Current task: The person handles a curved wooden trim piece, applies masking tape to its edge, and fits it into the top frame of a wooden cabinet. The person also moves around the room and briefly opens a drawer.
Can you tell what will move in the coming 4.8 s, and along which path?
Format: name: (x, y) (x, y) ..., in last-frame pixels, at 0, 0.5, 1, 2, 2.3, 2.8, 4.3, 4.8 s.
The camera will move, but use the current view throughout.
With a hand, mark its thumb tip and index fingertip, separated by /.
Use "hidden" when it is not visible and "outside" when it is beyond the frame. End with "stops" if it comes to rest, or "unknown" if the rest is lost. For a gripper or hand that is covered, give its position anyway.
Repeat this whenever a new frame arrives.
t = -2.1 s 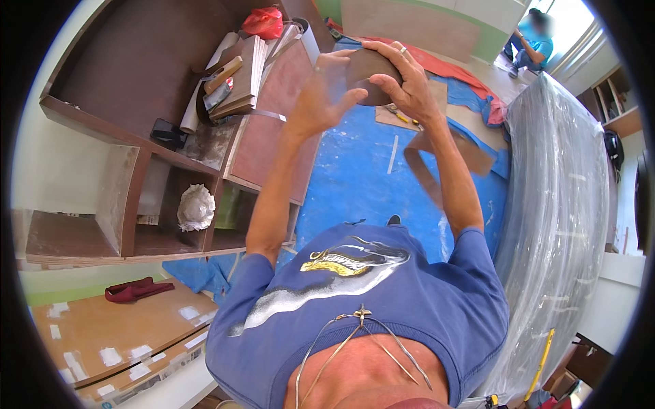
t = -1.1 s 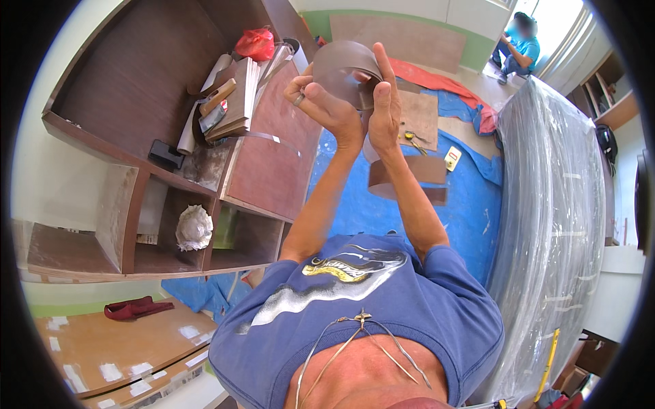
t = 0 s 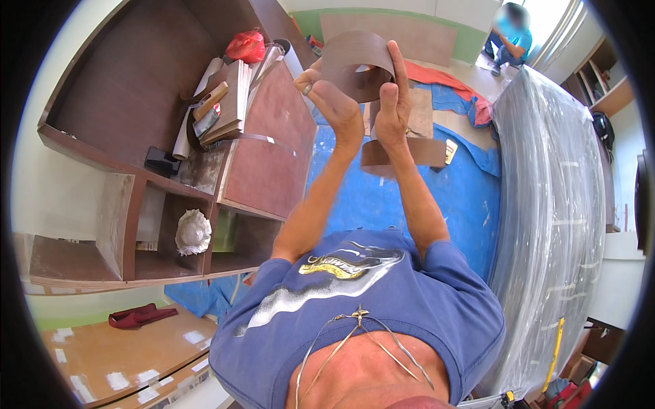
brown wood veneer edging roll: (357, 65) (374, 85) (363, 75) (363, 79) (360, 78) (388, 85) (371, 83) (386, 89)
left hand: (317, 84)/(322, 71) (380, 80)/(353, 63) (313, 63)/(327, 69) (295, 59)/(320, 59) (301, 79)/(333, 69) (381, 68)/(374, 53) (306, 70)/(340, 55) (403, 81)/(390, 58)
right hand: (384, 83)/(391, 48) (375, 96)/(382, 56) (389, 84)/(385, 56) (386, 93)/(393, 57) (382, 97)/(395, 63) (399, 98)/(415, 59) (399, 96)/(402, 63) (393, 104)/(404, 70)

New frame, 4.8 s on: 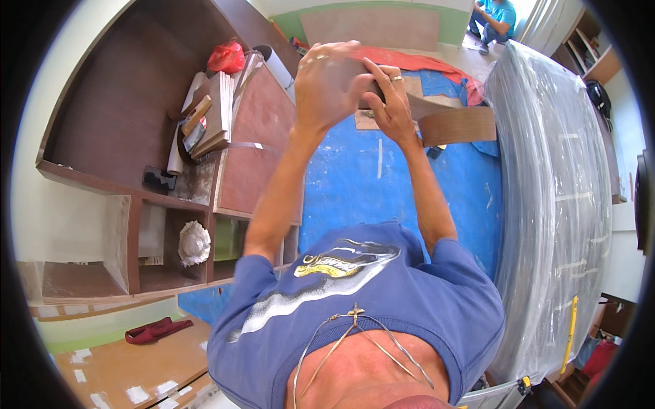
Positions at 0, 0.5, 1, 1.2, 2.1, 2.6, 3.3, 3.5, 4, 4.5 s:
brown wood veneer edging roll: (350, 82) (347, 76) (342, 77) (351, 81) (329, 69) (349, 65) (347, 61) (347, 62) (363, 78) (345, 73)
left hand: (363, 71)/(348, 50) (308, 50)/(319, 48) (287, 81)/(314, 69) (319, 62)/(335, 57) (255, 74)/(294, 46) (294, 68)/(332, 51) (291, 48)/(316, 32) (286, 72)/(318, 49) (365, 66)/(356, 52) (287, 73)/(322, 51)
right hand: (361, 95)/(367, 60) (369, 91)/(374, 52) (364, 80)/(366, 55) (365, 84)/(373, 59) (358, 83)/(364, 46) (362, 72)/(377, 41) (368, 85)/(382, 46) (361, 83)/(377, 46) (356, 95)/(370, 54) (358, 76)/(369, 41)

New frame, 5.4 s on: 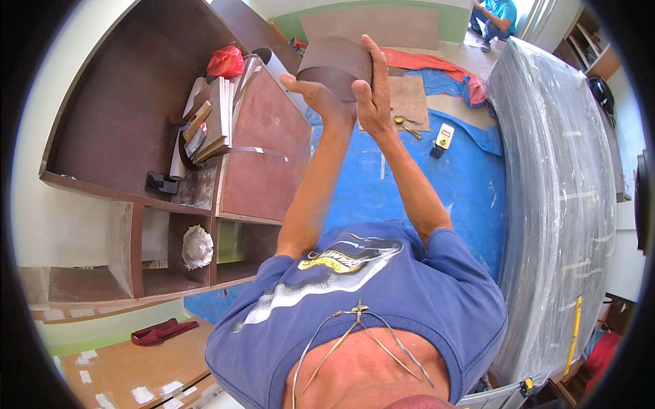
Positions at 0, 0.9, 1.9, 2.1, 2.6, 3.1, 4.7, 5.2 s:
brown wood veneer edging roll: (336, 69) (345, 73) (359, 87) (365, 101) (361, 96) (364, 107) (300, 105) (300, 68)
left hand: (277, 81)/(315, 58) (287, 76)/(324, 54) (339, 78)/(333, 76) (363, 102)/(356, 99) (379, 117)/(373, 116) (386, 132)/(374, 130) (292, 103)/(303, 110) (291, 72)/(295, 77)
right hand: (349, 83)/(369, 43) (375, 61)/(361, 55) (381, 68)/(374, 74) (375, 81)/(374, 85) (379, 97)/(383, 87) (379, 109)/(375, 114) (308, 103)/(309, 109) (303, 62)/(300, 69)

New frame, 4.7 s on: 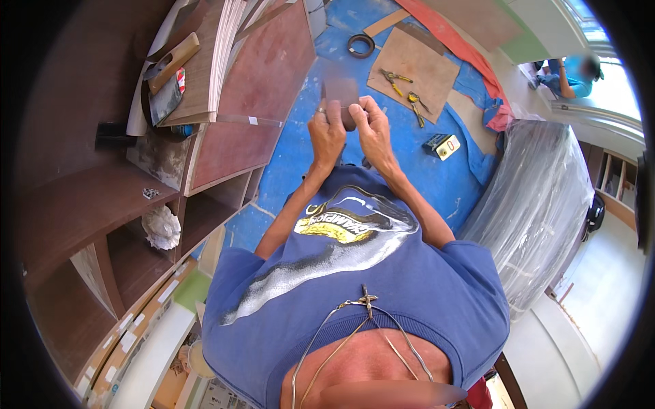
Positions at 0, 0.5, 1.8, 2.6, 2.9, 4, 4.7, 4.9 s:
brown wood veneer edging roll: (341, 102) (364, 35) (398, 106) (339, 240) (321, 242) (328, 264) (309, 325) (303, 331)
left hand: (333, 100)/(340, 108) (348, 33)/(349, 41) (371, 106)/(376, 107) (335, 263)/(340, 238) (317, 263)/(328, 239) (338, 279)/(337, 262) (315, 335)/(315, 323) (310, 342)/(309, 331)
right hand: (353, 107)/(349, 110) (374, 33)/(364, 38) (385, 80)/(374, 95) (357, 237)/(356, 231) (338, 239)/(344, 233) (326, 253)/(341, 256) (305, 319)/(313, 320) (300, 327)/(308, 325)

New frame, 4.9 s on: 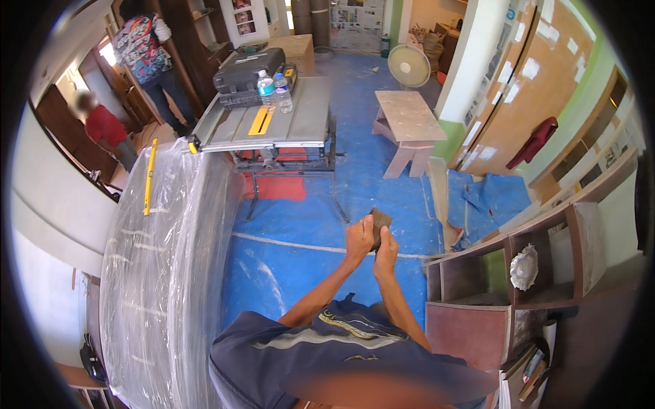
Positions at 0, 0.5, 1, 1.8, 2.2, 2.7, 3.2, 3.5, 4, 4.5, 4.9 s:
brown wood veneer edging roll: (380, 224) (386, 162) (397, 117) (367, 75) (359, 61) (353, 51) (343, 37) (336, 38) (336, 25) (340, 24) (336, 18)
left hand: (369, 216)/(372, 225) (379, 153)/(380, 163) (388, 109)/(390, 119) (358, 68)/(361, 75) (354, 55)/(356, 63) (350, 48)/(350, 50) (339, 34)/(340, 39) (332, 35)/(333, 40) (333, 23)/(334, 28) (337, 22)/(338, 26) (334, 16)/(335, 20)
right hand: (385, 229)/(374, 228) (393, 162)/(382, 166) (403, 114)/(393, 118) (381, 76)/(379, 78) (360, 61)/(357, 65) (354, 50)/(352, 54) (343, 36)/(341, 38) (337, 39)/(336, 42) (337, 25)/(337, 29) (341, 24)/(340, 27) (336, 18)/(337, 21)

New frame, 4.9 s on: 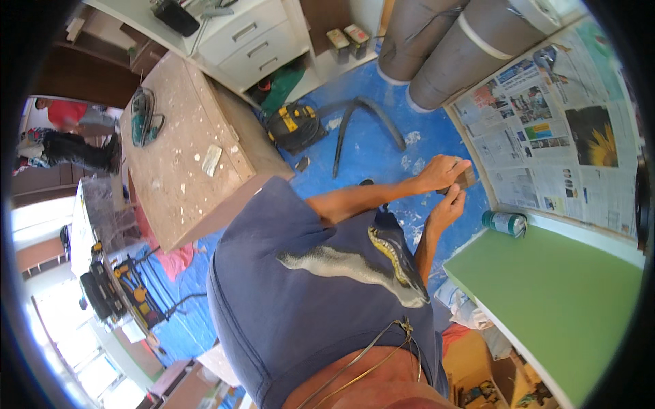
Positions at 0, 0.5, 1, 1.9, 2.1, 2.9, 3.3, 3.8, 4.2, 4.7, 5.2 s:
brown wood veneer edging roll: (462, 178) (439, 133) (448, 142) (465, 236) (466, 261) (425, 363) (438, 377) (457, 388) (470, 399) (472, 405) outside
left hand: (466, 165)/(457, 172) (445, 132)/(441, 133) (456, 140)/(451, 140) (466, 239)/(467, 238) (464, 265)/(466, 263) (427, 369)/(424, 366) (445, 378)/(441, 374) (460, 387)/(456, 385) (471, 397)/(470, 392) (473, 404)/(470, 399) (491, 408)/(486, 408)
right hand: (456, 186)/(447, 188) (446, 144)/(444, 147) (455, 146)/(459, 146) (469, 242)/(467, 244) (467, 270)/(463, 270) (426, 371)/(423, 367) (440, 382)/(441, 385) (455, 385)/(459, 393) (466, 400)/(470, 407) (469, 408)/outside outside

